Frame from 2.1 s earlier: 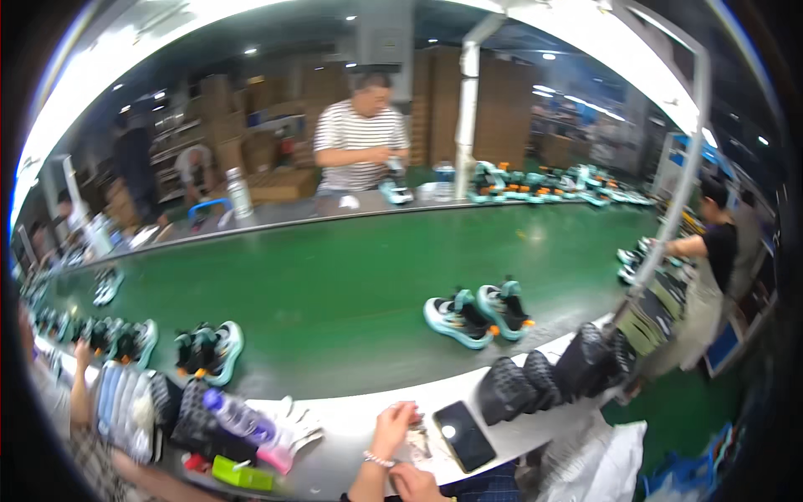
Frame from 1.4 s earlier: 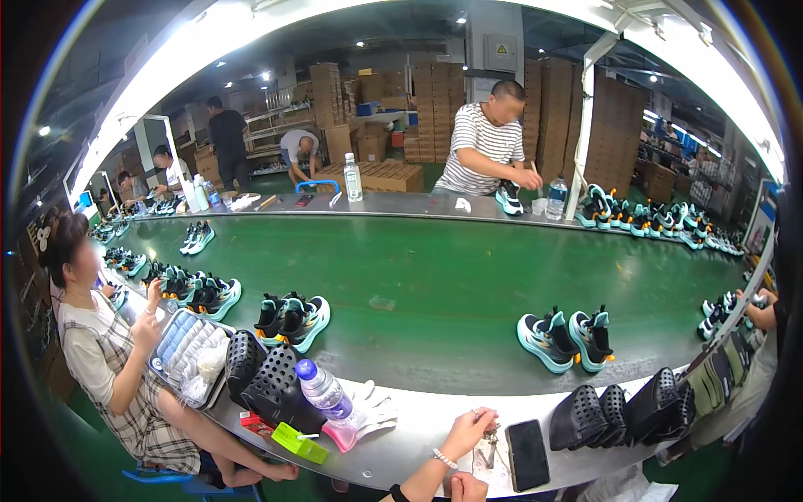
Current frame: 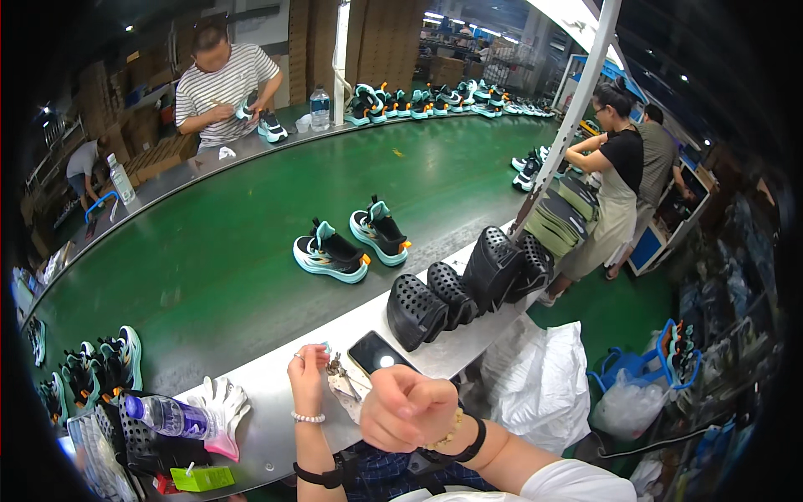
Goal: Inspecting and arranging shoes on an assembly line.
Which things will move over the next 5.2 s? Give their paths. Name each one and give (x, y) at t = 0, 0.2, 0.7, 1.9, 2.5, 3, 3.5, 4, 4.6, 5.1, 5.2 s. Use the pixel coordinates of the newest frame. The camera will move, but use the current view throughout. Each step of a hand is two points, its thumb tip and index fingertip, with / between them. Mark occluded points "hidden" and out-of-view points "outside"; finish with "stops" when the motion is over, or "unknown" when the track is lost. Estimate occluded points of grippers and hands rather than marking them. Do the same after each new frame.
black and mint sneaker: (330, 255) (330, 255) (330, 255) (311, 277) (296, 276) (288, 277) (284, 284) (275, 284) (269, 292) (275, 299) (274, 300)
black perforated shoe insert: hidden hidden hidden hidden hidden hidden hidden hidden (515, 243) (534, 245) (534, 246)
left hand: (307, 346)/(323, 351) (289, 347)/(316, 354) (351, 301)/(349, 292) (311, 269)/(309, 268) (285, 277)/(285, 276) (272, 279)/(273, 278) (275, 282)/(274, 280) (277, 284)/(275, 280) (285, 323)/(279, 317) (286, 304)/(284, 301) (285, 306)/(282, 307)
right hand: (419, 399)/(416, 413) (446, 375)/(458, 378) (555, 347)/(564, 351) (559, 344)/(567, 342) (575, 355)/(581, 356) (576, 356)/(579, 350) (571, 349)/(577, 343) (559, 336)/(560, 326) (504, 249)/(520, 255) stops

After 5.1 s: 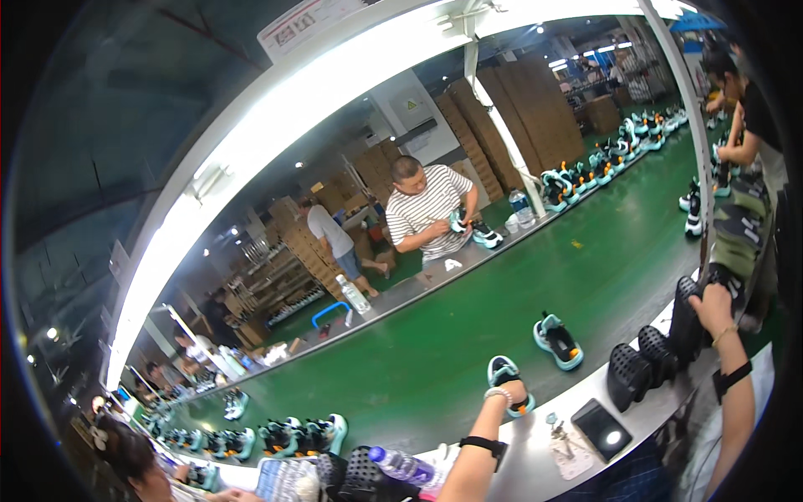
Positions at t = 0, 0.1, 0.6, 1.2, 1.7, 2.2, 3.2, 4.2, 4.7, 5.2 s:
black and mint sneaker: (508, 383) (507, 384) (498, 382) (534, 369) (533, 378) (521, 376) (522, 381) (486, 390) stops
black and mint sneaker: (558, 341) (558, 341) (558, 341) (558, 341) (558, 341) (558, 341) (558, 341) (523, 370) (516, 381) (516, 379)
black perforated shoe insert: (718, 281) (719, 281) (691, 284) (566, 380) (530, 374) hidden hidden hidden hidden hidden
black perforated shoe insert: hidden hidden hidden hidden hidden hidden (707, 296) (721, 292) (720, 293) (722, 285)
left hand: (518, 387)/(517, 384) (517, 389)/(515, 389) (522, 395)/(508, 388) (520, 366)/(503, 358) (516, 357)/(515, 360) (513, 363)/(512, 375) (525, 384)/(502, 367) (525, 366)/(524, 360) (520, 368)/(515, 367) (526, 394)/(525, 394)
right hand: (691, 295)/(708, 299) (693, 296)/(707, 298) (685, 287)/(700, 288) (571, 376)/(597, 367) (523, 365)/(546, 361) (516, 374)/(527, 378) (676, 331)/(677, 324) (723, 320)/(732, 293) (722, 316)/(732, 286) (722, 305)/(735, 278)

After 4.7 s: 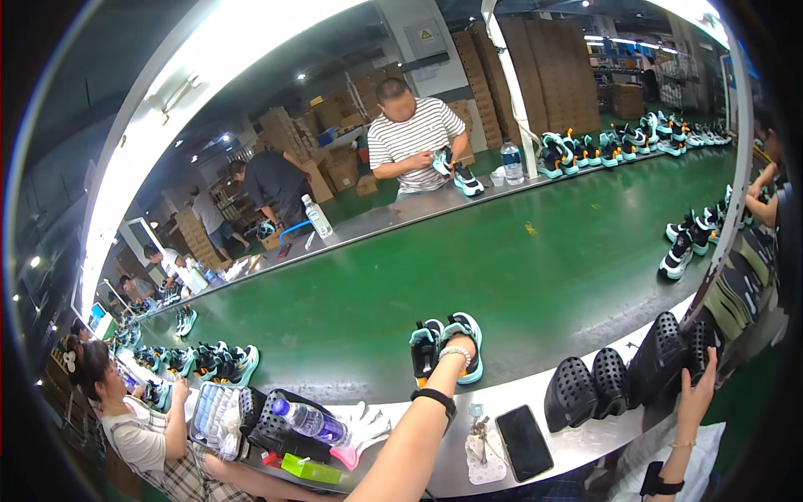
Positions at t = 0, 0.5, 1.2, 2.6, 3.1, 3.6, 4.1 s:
black and mint sneaker: (463, 345) (458, 348) (450, 355) (423, 343) stops
black perforated shoe insert: (700, 346) (706, 342) (432, 356) hidden hidden hidden hidden
left hand: (467, 336)/(463, 334) (466, 369)/(466, 368) (445, 382)/(446, 368) (416, 357)/(426, 372) (439, 374)/(450, 390) (440, 372)/(453, 382) (445, 376)/(454, 382)
right hand: (693, 372)/(715, 347) (698, 365)/(722, 343) (447, 356)/(460, 342) (437, 387)/(434, 385) (434, 404)/(434, 411) (439, 404)/(441, 404) (441, 406)/(442, 406)

